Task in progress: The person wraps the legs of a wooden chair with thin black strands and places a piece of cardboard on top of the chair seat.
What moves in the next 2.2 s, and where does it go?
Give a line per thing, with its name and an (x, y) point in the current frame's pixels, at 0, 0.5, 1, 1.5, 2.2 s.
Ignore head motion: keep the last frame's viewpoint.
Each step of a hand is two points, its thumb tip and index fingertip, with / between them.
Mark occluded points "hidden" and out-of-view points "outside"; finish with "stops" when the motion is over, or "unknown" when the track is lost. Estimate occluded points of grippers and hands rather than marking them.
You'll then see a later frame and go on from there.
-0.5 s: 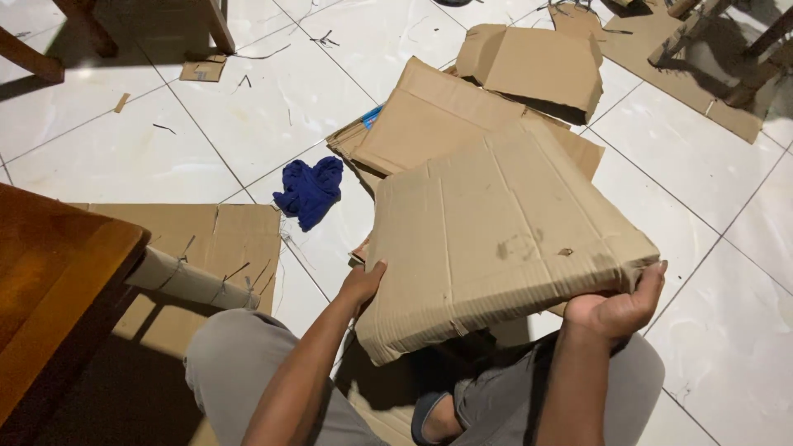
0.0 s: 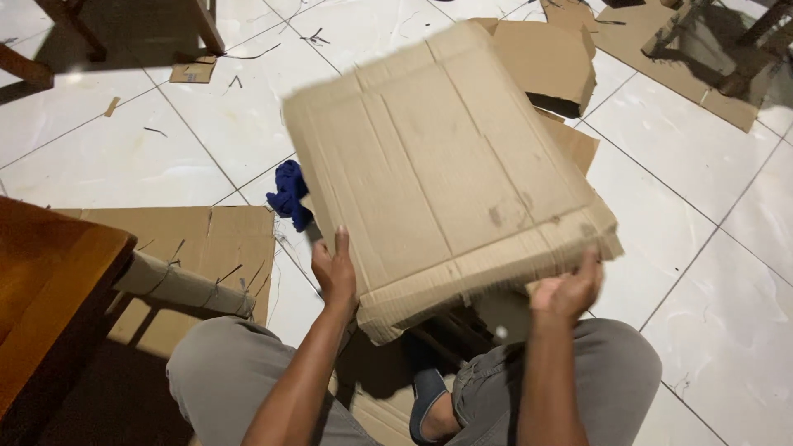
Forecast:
large creased beige cardboard sheet: (444, 180) (341, 149) (112, 310) (22, 432) outside
left hand: (348, 230)/(338, 242) (352, 268)/(336, 270) (258, 409)/(270, 399) outside outside
right hand: (596, 242)/(595, 245) (461, 257)/(456, 245) (329, 229)/(323, 213) (151, 235)/(169, 210) (117, 236)/(121, 210)

